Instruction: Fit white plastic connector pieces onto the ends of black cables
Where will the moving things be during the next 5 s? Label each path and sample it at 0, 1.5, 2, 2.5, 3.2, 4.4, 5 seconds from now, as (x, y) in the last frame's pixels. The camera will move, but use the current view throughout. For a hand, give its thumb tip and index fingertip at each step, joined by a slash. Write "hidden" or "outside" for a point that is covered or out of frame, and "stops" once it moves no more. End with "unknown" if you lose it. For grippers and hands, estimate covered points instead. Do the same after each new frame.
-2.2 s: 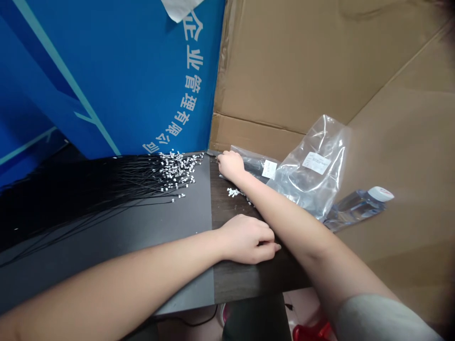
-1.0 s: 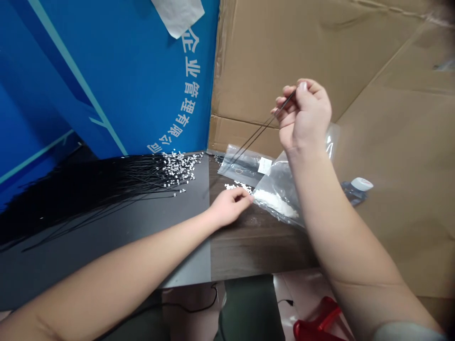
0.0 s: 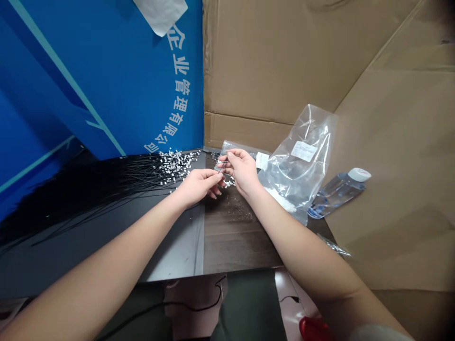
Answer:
thin black cable: (220, 176) hidden hidden hidden (226, 234) (194, 228) (194, 228)
thin black cable: (218, 170) (219, 147) (227, 149) hidden hidden hidden hidden
left hand: (228, 176)/(225, 184) (196, 124)/(202, 132) (202, 124)/(208, 131) (235, 146)/(229, 147) (220, 156)/(228, 177) (216, 174)/(217, 175) (217, 176)/(218, 177)
right hand: (228, 153)/(229, 153) (212, 266)/(211, 259) (214, 267)/(216, 263) (207, 258)/(206, 252) (217, 159)/(212, 159) (225, 186)/(226, 183) (228, 184)/(228, 182)

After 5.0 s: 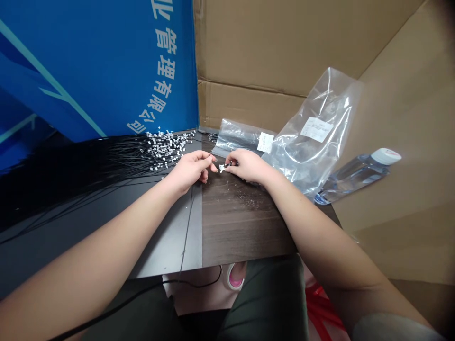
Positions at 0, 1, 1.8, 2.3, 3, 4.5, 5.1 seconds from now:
thin black cable: (189, 218) (193, 230) (225, 236) (219, 230) (224, 227) (215, 231) (221, 233)
left hand: (213, 160)/(215, 161) (216, 149)/(218, 148) (219, 153)/(218, 153) (223, 159)/(225, 152) (221, 154)/(216, 155) (202, 137)/(202, 140) (212, 146)/(209, 146)
right hand: (227, 169)/(226, 167) (207, 162)/(208, 164) (211, 165)/(218, 169) (213, 160)/(212, 160) (219, 159)/(217, 163) (198, 183)/(207, 185) (200, 172)/(210, 178)

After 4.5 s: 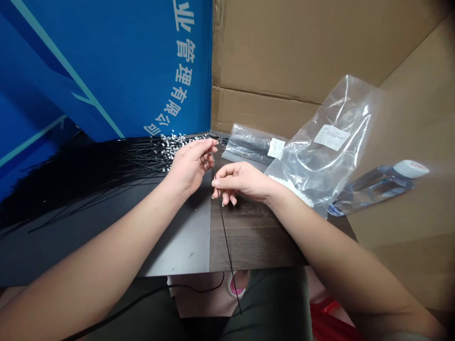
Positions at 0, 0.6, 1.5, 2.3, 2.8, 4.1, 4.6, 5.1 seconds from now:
thin black cable: (225, 235) (230, 238) (232, 232) (236, 244) (240, 244) (253, 212) (253, 214) (253, 216)
small white plastic connector: hidden hidden hidden hidden hidden hidden (229, 163) (223, 155)
left hand: (216, 140)/(216, 143) (225, 150)/(222, 149) (228, 153)/(230, 153) (227, 154)/(224, 152) (229, 155)/(225, 155) (233, 172)/(230, 173) (228, 164)/(228, 164) (223, 152)/(221, 156)
right hand: (210, 186)/(219, 188) (212, 175)/(220, 181) (215, 170)/(220, 175) (218, 166)/(223, 169) (220, 165)/(223, 168) (245, 143)/(251, 148) (243, 147)/(247, 151) (238, 152)/(242, 154)

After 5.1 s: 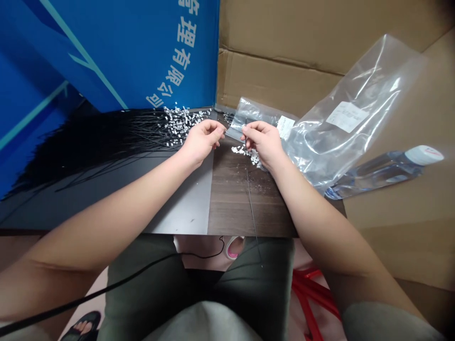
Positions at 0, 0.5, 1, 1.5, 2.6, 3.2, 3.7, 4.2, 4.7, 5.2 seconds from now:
thin black cable: (250, 192) (253, 189) (260, 200) (259, 201) (260, 200) (257, 197) (260, 198) stops
left hand: (225, 128)/(223, 133) (226, 131)/(223, 128) (231, 134)/(227, 131) (230, 132)/(226, 129) (225, 129)/(224, 125) (230, 138)/(229, 129) (233, 139)/(230, 134) (231, 138)/(227, 140) (226, 136)/(221, 138) (225, 135)/(221, 137)
right hand: (241, 129)/(245, 132) (231, 139)/(236, 141) (230, 137)/(234, 141) (229, 136)/(234, 140) (230, 132)/(236, 136) (227, 135)/(232, 140) (228, 136)/(232, 141) (227, 135)/(233, 140) (227, 136)/(233, 140) (222, 141)/(228, 147)

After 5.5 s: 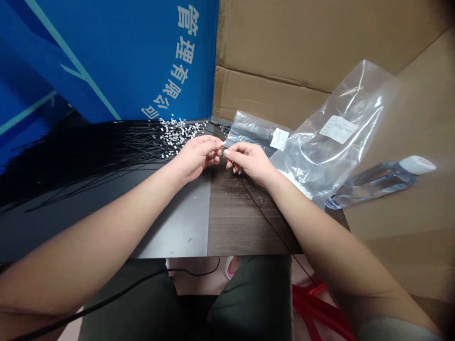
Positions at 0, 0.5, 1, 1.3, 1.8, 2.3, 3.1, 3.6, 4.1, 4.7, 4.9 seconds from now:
thin black cable: (264, 214) (264, 215) (263, 216) (263, 215) (257, 215) (258, 215) (258, 213) (260, 213) (258, 215) (253, 223) (244, 224)

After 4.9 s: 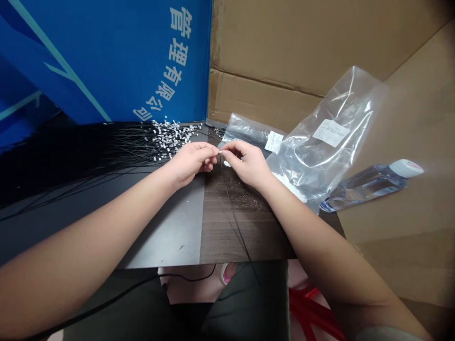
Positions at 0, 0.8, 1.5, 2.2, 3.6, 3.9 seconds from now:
thin black cable: (238, 229) (225, 238) (225, 239) (218, 240) (211, 242) (210, 243)
right hand: (223, 153)/(220, 155) (224, 151)/(222, 152) (223, 152)/(222, 154) (222, 153)/(226, 158) stops

